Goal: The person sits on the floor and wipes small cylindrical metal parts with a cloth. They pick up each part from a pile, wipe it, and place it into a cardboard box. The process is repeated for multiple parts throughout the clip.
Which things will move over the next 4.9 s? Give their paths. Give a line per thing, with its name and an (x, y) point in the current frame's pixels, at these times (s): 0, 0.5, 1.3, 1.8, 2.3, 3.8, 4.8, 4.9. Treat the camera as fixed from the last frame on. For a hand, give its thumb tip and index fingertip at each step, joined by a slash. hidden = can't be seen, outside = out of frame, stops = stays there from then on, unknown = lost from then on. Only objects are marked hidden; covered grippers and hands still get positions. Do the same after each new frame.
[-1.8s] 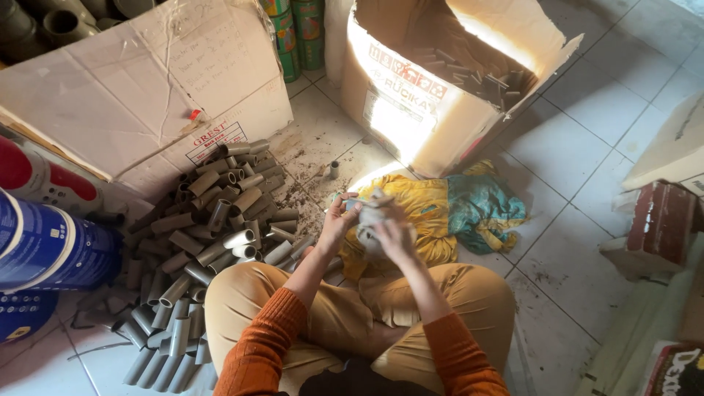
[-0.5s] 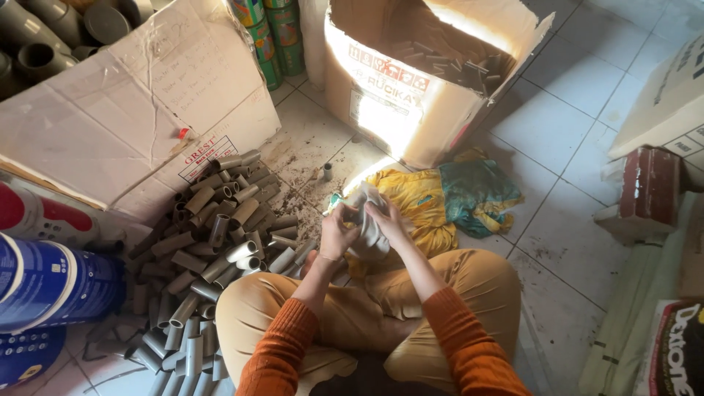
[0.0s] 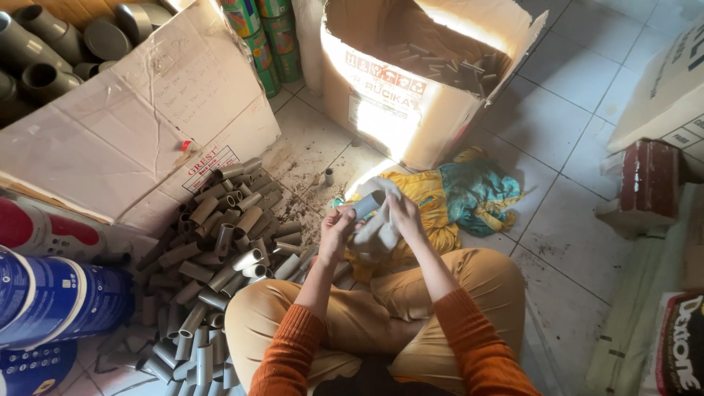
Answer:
short grey pipe coupling: (366, 205) (350, 215) (341, 209) (350, 205) (470, 64) hidden hidden hidden
grey-beige rag: (377, 227) (367, 249) (369, 246) (397, 226) (397, 226) (433, 208) (443, 209) (443, 209)
yellow and teal cloth: (429, 207) (429, 207) (429, 207) (429, 207) (429, 207) (429, 207) (407, 207) (409, 205)
left hand: (356, 213)/(353, 211) (341, 201)/(343, 192) (331, 195)/(329, 206) (337, 193)/(341, 204) (276, 173)/(276, 172) (275, 195)/(275, 194) (219, 168)/(213, 168) (223, 167)/(215, 167)
right hand: (388, 194)/(384, 194) (362, 237)/(365, 235) (367, 219)/(362, 215) (350, 212)/(356, 190) (467, 78)/(481, 54) (473, 161)/(475, 157) (367, 224)/(361, 205) (368, 225)/(363, 214)

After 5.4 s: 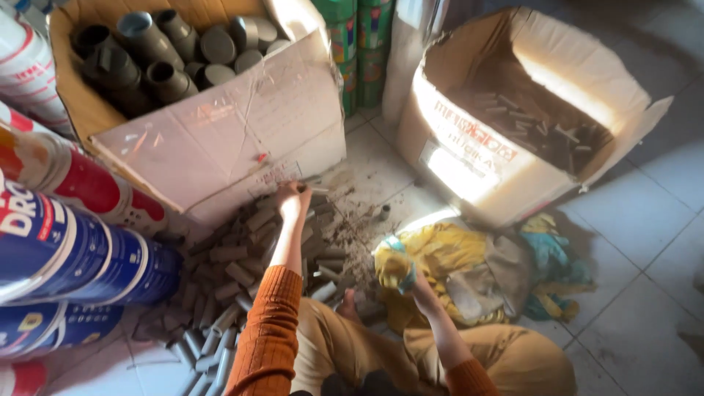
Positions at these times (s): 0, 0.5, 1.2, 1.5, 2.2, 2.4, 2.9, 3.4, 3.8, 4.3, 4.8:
short grey pipe coupling: (308, 190) (372, 257) (372, 239) (372, 244) (369, 239) (368, 240) (369, 239) (366, 235) (348, 233) (353, 232) (345, 232)
left hand: (307, 186)/(305, 188) (377, 245)/(368, 251) (372, 242)/(366, 231) (380, 251)/(373, 238) (369, 241)/(374, 235) (374, 241)/(372, 237) (364, 236)/(358, 239) (352, 230)/(350, 228) (357, 230)/(352, 221) (360, 233)/(348, 232) (361, 232)/(345, 229)
right hand: (398, 273)/(391, 269) (384, 269)/(388, 252) (401, 238)/(404, 237) (397, 240)/(393, 239) (373, 247)/(379, 246) (386, 239)/(386, 247) (388, 229)/(394, 235) (375, 250)/(377, 243) (364, 265)/(368, 257) stops

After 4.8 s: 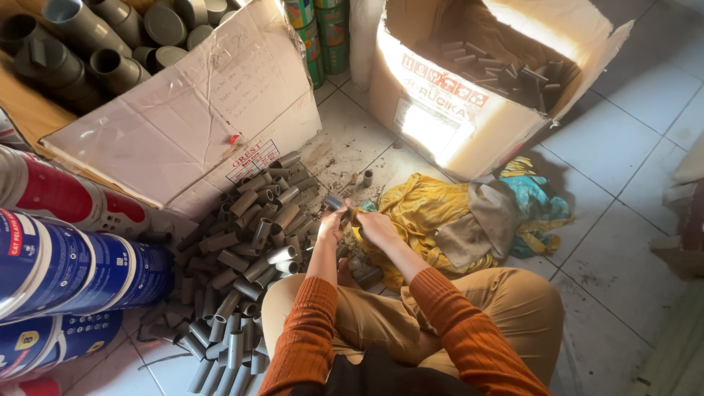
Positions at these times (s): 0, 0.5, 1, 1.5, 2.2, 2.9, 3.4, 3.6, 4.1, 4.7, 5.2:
short grey pipe coupling: (336, 205) (344, 201) (347, 205) (347, 204) (338, 201) (340, 197) (336, 206) (338, 205) (326, 194) (356, 227) (372, 228)
yellow and teal cloth: (440, 216) (441, 212) (442, 211) (442, 210) (441, 211) (446, 211) (445, 213) (447, 213) (465, 215) (528, 223) (539, 236)
left hand: (351, 201)/(336, 202) (349, 210)/(342, 196) (348, 200)/(338, 195) (349, 200)/(340, 198) (340, 200)/(334, 203) (346, 196)/(338, 195) (346, 205)/(330, 204) (345, 202)/(336, 200) (339, 201)/(330, 190) (369, 243)/(359, 225) (377, 239)/(379, 224)
right hand: (362, 233)/(364, 228) (366, 206)/(374, 204) (356, 230)/(367, 217) (364, 230)/(368, 225) (368, 227)/(369, 229) (362, 226)/(364, 223) (364, 230)/(367, 231) (364, 229)/(366, 227) (356, 254)/(361, 241) (379, 231)/(380, 222) (449, 215)/(450, 207)

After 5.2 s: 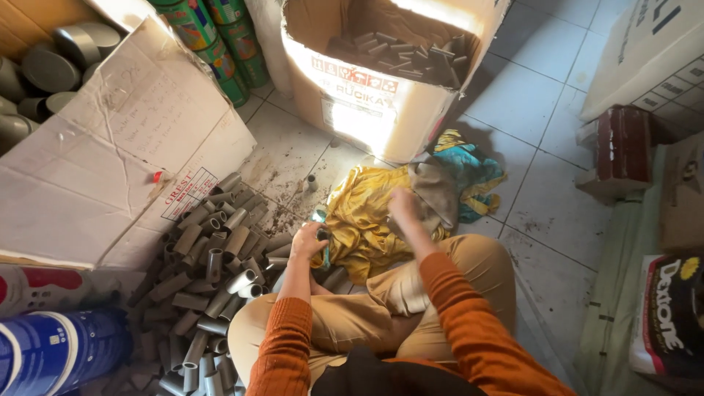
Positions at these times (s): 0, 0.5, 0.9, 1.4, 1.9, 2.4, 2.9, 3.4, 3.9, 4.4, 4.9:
short grey pipe coupling: (319, 233) (309, 224) (321, 220) (333, 208) (334, 212) (348, 217) (338, 228) (336, 224) (348, 223) (351, 223) (346, 215)
grey-beige rag: (432, 200) (425, 202) (429, 198) (405, 193) (394, 195) (359, 218) (359, 240) (359, 237) (366, 243) (367, 242) (359, 233)
left hand: (327, 243)/(326, 228) (318, 227)/(315, 217) (316, 223)/(313, 212) (325, 209)/(322, 201) (322, 213)/(322, 209) (334, 214)/(336, 216) (344, 222)/(343, 227) (343, 217)/(340, 216) (353, 229)/(346, 213) (351, 232)/(345, 215) (347, 224)/(334, 217)
right hand: (387, 203)/(386, 196) (403, 203)/(403, 206) (399, 216)/(389, 214) (425, 171)/(425, 169) (416, 163)/(406, 160) (345, 211)/(347, 193) (345, 224)/(345, 218) (347, 219)/(339, 209) (349, 209)/(353, 218) (358, 209)/(360, 212) (360, 204)/(357, 199)

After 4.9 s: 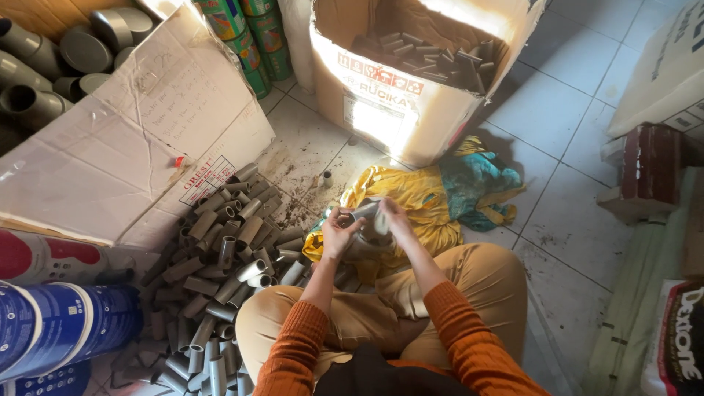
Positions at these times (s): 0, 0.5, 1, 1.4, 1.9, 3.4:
short grey pipe coupling: (364, 211) (373, 205) (367, 196) (355, 216) (360, 224) (350, 207)
grey-beige rag: (374, 231) (368, 239) (373, 243) (369, 241) (371, 244) (392, 224)
left hand: (365, 220)/(352, 212) (364, 216)/(362, 215) (375, 232)/(372, 232) (351, 205)/(355, 204) (359, 211)/(358, 220) (351, 213)/(336, 197)
right hand: (379, 201)/(377, 196) (369, 217)/(376, 197) (358, 203)/(367, 191) (360, 217)/(361, 207) (361, 224)/(361, 213) (407, 198)/(400, 186)

